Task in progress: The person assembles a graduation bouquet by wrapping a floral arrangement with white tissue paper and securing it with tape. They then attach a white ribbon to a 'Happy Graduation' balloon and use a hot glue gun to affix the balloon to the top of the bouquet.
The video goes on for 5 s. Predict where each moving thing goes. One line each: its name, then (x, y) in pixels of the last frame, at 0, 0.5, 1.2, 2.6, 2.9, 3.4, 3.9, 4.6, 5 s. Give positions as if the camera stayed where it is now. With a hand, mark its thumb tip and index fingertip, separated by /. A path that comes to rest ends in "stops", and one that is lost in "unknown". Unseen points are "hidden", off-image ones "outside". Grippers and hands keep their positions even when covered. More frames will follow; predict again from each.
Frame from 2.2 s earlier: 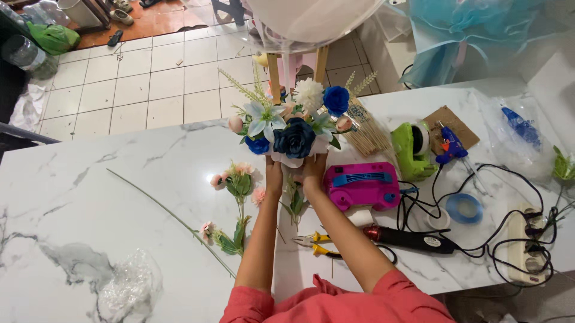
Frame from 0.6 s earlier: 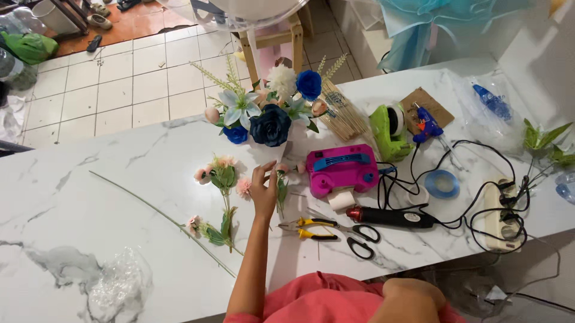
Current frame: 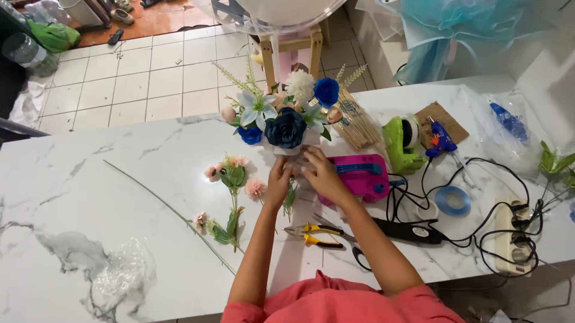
left hand: (291, 165)/(291, 152) (268, 151)/(266, 138) (257, 118)/(259, 111) (239, 146)/(226, 136) (221, 123)/(210, 111) (257, 175)/(252, 167) (297, 225)/(298, 219) (289, 158)/(274, 135) (297, 151)/(289, 141)
right hand: (302, 169)/(300, 152) (312, 148)/(307, 135) (310, 118)/(300, 115) (355, 118)/(350, 112) (356, 121)/(351, 114) (393, 155)/(388, 148) (439, 196)/(431, 192) (349, 176)/(342, 165) (314, 179)/(305, 166)

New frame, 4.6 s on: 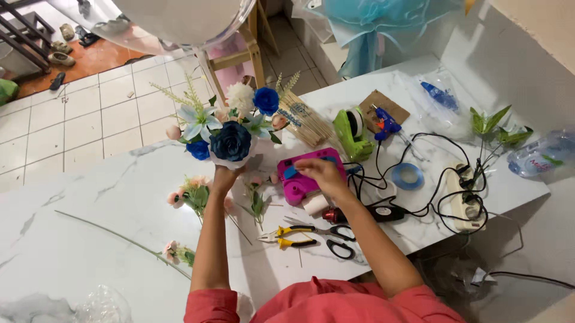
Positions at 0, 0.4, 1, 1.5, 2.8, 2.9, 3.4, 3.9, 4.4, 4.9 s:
light blue ribbon roll: (407, 176) (407, 176) (406, 174) (401, 171) (277, 203) (251, 213) (230, 201) stops
white satin ribbon roll: (385, 189) (385, 189) (385, 189) (397, 187) (311, 225) (289, 239) (257, 242) (256, 234) (264, 200) (264, 194)
left hand: (249, 167)/(230, 148) (256, 159)/(246, 151) (234, 200)/(203, 186) (216, 211)/(193, 200) (270, 229)/(262, 206) (276, 232)/(278, 213) (243, 238)/(254, 224) (242, 239)/(246, 225) (257, 207)/(255, 193) (255, 202)/(251, 206)
right hand: (304, 172)/(295, 162) (272, 182)/(262, 171) (413, 169)/(410, 161) (387, 180)/(399, 168) (316, 240)/(303, 218) (292, 248)/(282, 229) (255, 256)/(253, 231) (253, 249)/(250, 224) (276, 207)/(268, 185) (278, 199)/(270, 186)

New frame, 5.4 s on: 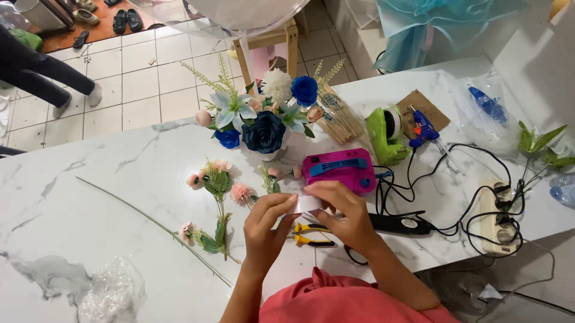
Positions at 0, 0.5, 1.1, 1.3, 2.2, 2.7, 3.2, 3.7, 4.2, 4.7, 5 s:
white satin ribbon roll: (305, 203) (305, 203) (307, 206) (300, 212) (303, 225) (305, 218) (294, 203) (268, 217) (280, 205) (288, 213) (279, 220)
left hand: (296, 209)/(293, 198) (300, 211)/(293, 197) (296, 208)/(295, 194) (285, 214)/(298, 195) (290, 214)/(309, 207) (296, 205)/(310, 201) (281, 190)/(296, 192) (255, 203)/(270, 207) (271, 191)/(275, 190) (290, 203)/(285, 196) (286, 218)/(281, 210)
right hand: (312, 208)/(308, 189) (312, 210)/(311, 187) (315, 215)/(313, 194) (306, 229)/(303, 203) (315, 217)/(308, 212) (313, 209)/(310, 207) (343, 173)/(341, 176) (397, 103)/(394, 107) (385, 108)/(376, 110) (295, 196)/(288, 193) (301, 187)/(293, 187)

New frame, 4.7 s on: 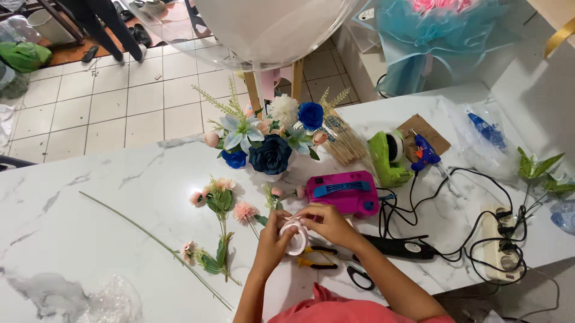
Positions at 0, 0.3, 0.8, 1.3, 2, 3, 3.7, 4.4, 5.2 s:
white satin ribbon roll: (294, 237) (284, 244) (271, 260) (263, 261) (246, 253) (326, 170) (290, 191) (291, 214) (297, 195)
left hand: (296, 227)/(290, 219) (291, 242)/(286, 233) (272, 260)/(273, 248) (267, 264)/(270, 252) (247, 249)/(242, 246) (208, 226)/(202, 227) (253, 214)/(253, 215) (287, 230)/(282, 229) (256, 226)/(260, 227)
right hand: (300, 220)/(294, 217) (307, 211)/(299, 211) (318, 206)/(310, 207) (352, 176)/(348, 168) (377, 168)/(372, 164) (465, 115)/(465, 114) (370, 179)/(358, 169) (304, 205)/(296, 204) (362, 171)/(353, 168)

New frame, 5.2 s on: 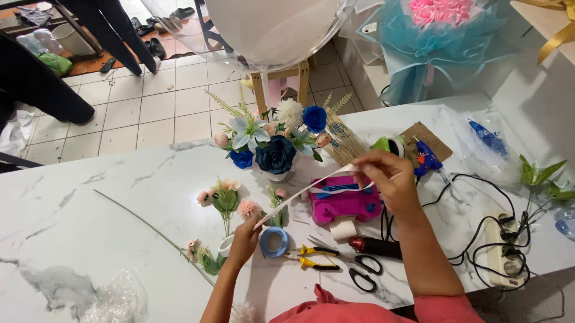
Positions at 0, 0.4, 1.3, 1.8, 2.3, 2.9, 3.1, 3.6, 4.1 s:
white satin ribbon roll: (301, 192) (312, 185) (323, 182) (277, 214) (291, 192) (321, 160) (314, 153) (290, 146) (316, 168)
left hand: (261, 224)/(264, 225) (246, 216)/(249, 215) (232, 206)/(239, 206) (273, 191)/(274, 186) (265, 191)/(267, 181) (227, 192)/(228, 199) (218, 180)/(221, 187) (171, 149)/(177, 148) (193, 187)/(196, 192)
right hand: (362, 166)/(354, 163) (399, 145)/(391, 144) (433, 138)/(434, 124) (329, 201)/(319, 181) (324, 206)/(315, 172) (419, 126)/(413, 122) (402, 135)/(395, 125) (404, 154)/(399, 138) (415, 150)/(413, 147)

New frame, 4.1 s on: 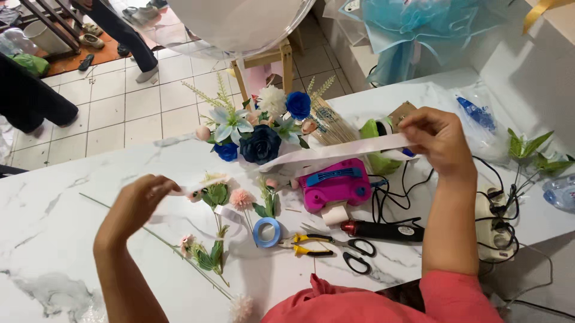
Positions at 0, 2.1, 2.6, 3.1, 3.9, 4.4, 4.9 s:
white satin ribbon roll: (301, 156) (129, 112) (149, 99) (181, 124) (194, 148) (208, 156) (217, 161)
left hand: (175, 184)/(180, 189) outside outside/(100, 17) (134, 66)/(149, 66) (155, 104)/(165, 109) (172, 116)/(180, 120) (181, 124)/(189, 128)
right hand: (401, 131)/(399, 128) outside (359, 46)/(350, 50) (366, 109)/(361, 107) (396, 105)/(398, 89) (350, 116)/(348, 112) (330, 118)/(332, 119)

